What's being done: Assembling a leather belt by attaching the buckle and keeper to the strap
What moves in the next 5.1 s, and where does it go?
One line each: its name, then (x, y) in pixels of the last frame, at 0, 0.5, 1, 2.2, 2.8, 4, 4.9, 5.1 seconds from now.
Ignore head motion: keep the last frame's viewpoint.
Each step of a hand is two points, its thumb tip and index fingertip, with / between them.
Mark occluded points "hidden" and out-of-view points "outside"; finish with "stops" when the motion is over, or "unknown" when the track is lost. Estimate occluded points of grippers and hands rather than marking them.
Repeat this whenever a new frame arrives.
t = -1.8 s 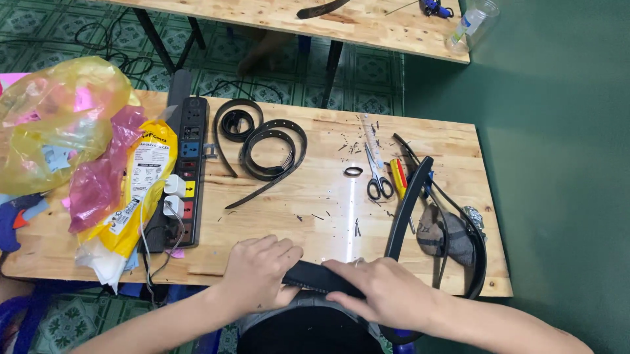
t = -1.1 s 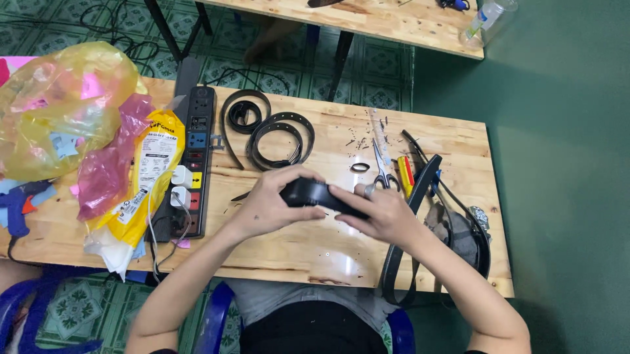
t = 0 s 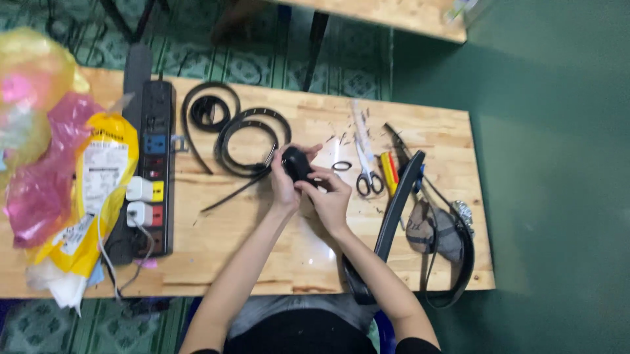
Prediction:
black leather belt: (298, 165) (314, 163) (326, 157) (314, 171) (321, 185) (318, 162) (329, 142) (290, 102)
left hand: (277, 149)/(299, 146) (301, 155)/(309, 147) (321, 161)/(320, 157) (311, 164)/(309, 153) (313, 196)/(314, 174) (303, 175)/(297, 163) (279, 174)/(254, 157) (211, 136)/(185, 127)
right hand: (304, 173)/(315, 165) (320, 171)/(327, 170) (331, 166)/(337, 163) (320, 179)/(325, 169) (328, 189)/(329, 185) (363, 187)/(359, 176) (447, 182)/(478, 134) (481, 147)/(458, 129)

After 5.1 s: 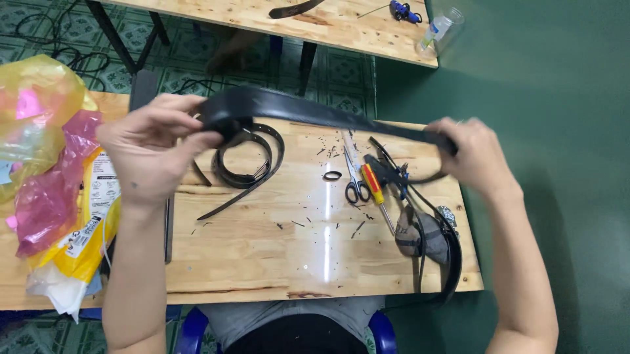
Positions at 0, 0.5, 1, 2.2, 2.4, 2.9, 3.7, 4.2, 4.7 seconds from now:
black leather belt: (285, 106) (292, 92) (318, 154) (309, 186) (310, 188) (309, 187) (314, 189) stops
left hand: (219, 131)/(198, 122) (249, 135)/(229, 127) (302, 172)/(290, 162) (307, 194)/(296, 174) (308, 199)/(300, 178) (306, 199)/(298, 179) (312, 205)/(305, 171) (306, 205)/(309, 197) (303, 199)/(299, 200)
right hand: (449, 147)/(429, 132) (436, 131)/(432, 112) (334, 183)/(349, 154) (319, 201)/(323, 191) (317, 203)/(323, 191) (315, 203)/(323, 192) (319, 198)/(326, 194) (311, 203)/(318, 206) (319, 199)/(322, 198)

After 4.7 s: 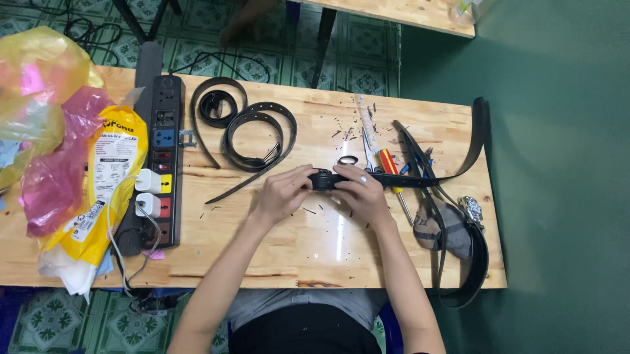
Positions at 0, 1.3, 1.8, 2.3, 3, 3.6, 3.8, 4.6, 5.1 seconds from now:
black leather belt: (325, 180) (321, 172) (318, 169) (318, 173) (323, 171) (321, 177) stops
left hand: (314, 186)/(310, 188) (314, 181)/(302, 170) (310, 177)/(306, 158) (319, 186)/(309, 165) (322, 188)/(307, 153) (317, 188)/(314, 187) (317, 187)/(313, 186) (311, 184)/(306, 183) (318, 189)/(305, 184)

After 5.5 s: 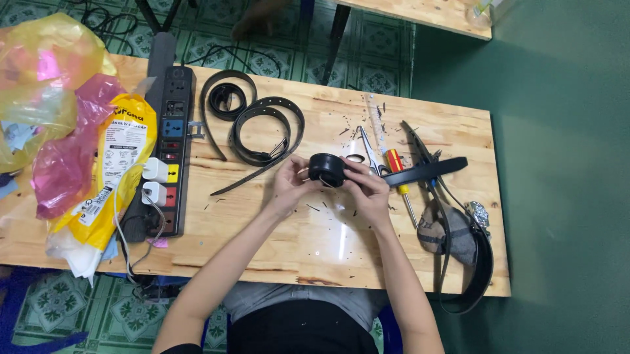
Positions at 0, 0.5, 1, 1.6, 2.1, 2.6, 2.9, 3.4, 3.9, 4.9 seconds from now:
black leather belt: (327, 169) (323, 166) (325, 169) (317, 164) (321, 176) (320, 178) (320, 170) (321, 166) (320, 167) (320, 180)
left hand: (320, 183)/(306, 168) (318, 180)/(309, 157) (323, 182)/(317, 165) (318, 177)/(312, 165) (335, 195)/(321, 179) (327, 196)/(317, 177) (328, 188)/(317, 172) (316, 181)/(307, 165) (326, 183)/(314, 167) (333, 198)/(324, 184)
right hand: (340, 180)/(342, 171) (342, 180)/(343, 174) (339, 185)/(348, 179) (336, 185)/(345, 171) (338, 189)/(346, 184) (336, 189)/(344, 186) (341, 182)/(345, 178) (362, 176)/(369, 173) (338, 181)/(345, 177) (335, 196)/(344, 190)

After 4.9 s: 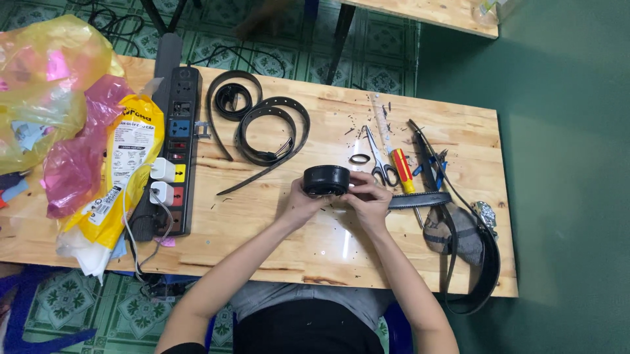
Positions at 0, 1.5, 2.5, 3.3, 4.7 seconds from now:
black leather belt: (326, 180) (326, 190) (317, 183) (310, 178) (328, 188)
left hand: (339, 198)/(329, 184) (336, 201)/(334, 177) (320, 178)/(312, 161) (306, 162)/(299, 154) (326, 193)/(325, 190)
right hand: (340, 196)/(350, 190) (336, 198)/(345, 190) (343, 188)/(344, 183) (320, 195)/(331, 190) (329, 195)/(338, 193)

